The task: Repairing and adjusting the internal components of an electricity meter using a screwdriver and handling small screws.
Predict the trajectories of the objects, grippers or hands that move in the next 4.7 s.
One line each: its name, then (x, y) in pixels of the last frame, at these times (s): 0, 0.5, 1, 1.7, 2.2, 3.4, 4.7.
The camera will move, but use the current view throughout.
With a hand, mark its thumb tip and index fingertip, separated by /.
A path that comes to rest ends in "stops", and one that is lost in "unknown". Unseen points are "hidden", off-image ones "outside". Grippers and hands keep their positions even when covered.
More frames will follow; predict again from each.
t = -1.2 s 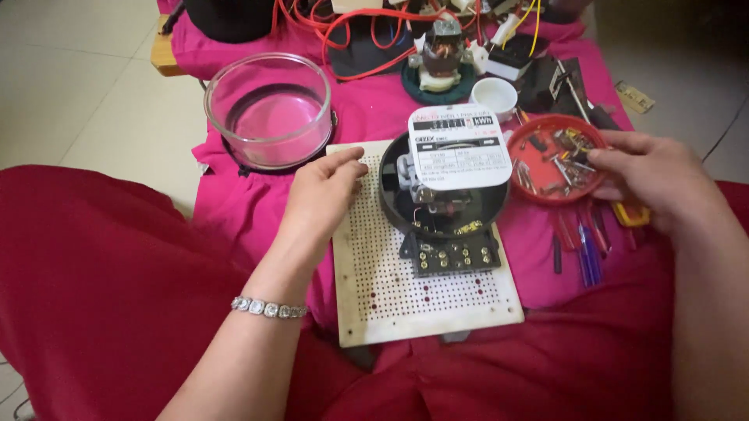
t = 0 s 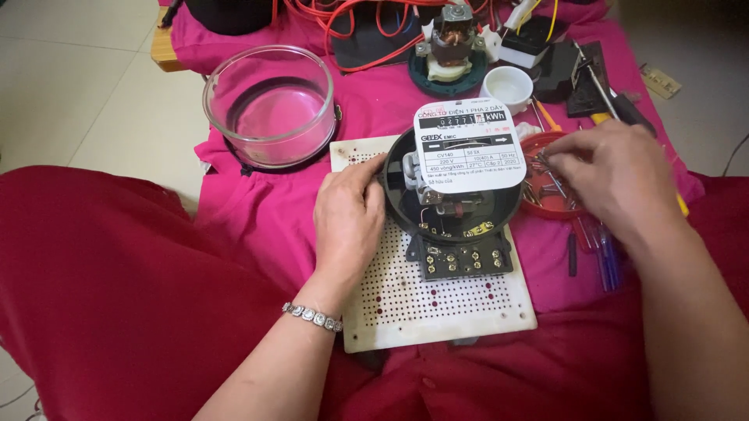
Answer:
red round dish of screws: (555, 175) (556, 175) (566, 157) (551, 159) stops
right hand: (554, 159)/(556, 153) (592, 151)/(591, 142) (610, 172)/(622, 159) (595, 166)/(603, 150) (581, 137)/(581, 130) (567, 131)/(566, 128) (556, 198)/(550, 186)

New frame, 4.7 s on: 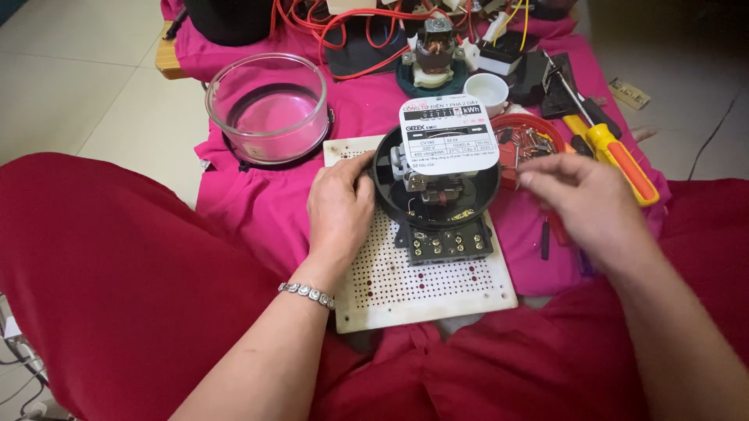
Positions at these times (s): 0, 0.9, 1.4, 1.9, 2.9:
small metal screw: (518, 180) (488, 223) (486, 220) (486, 223) hidden
right hand: (529, 183)/(525, 173) (497, 236)/(492, 224) (499, 235)/(495, 225) (500, 238)/(494, 228) (510, 165)/(508, 154)

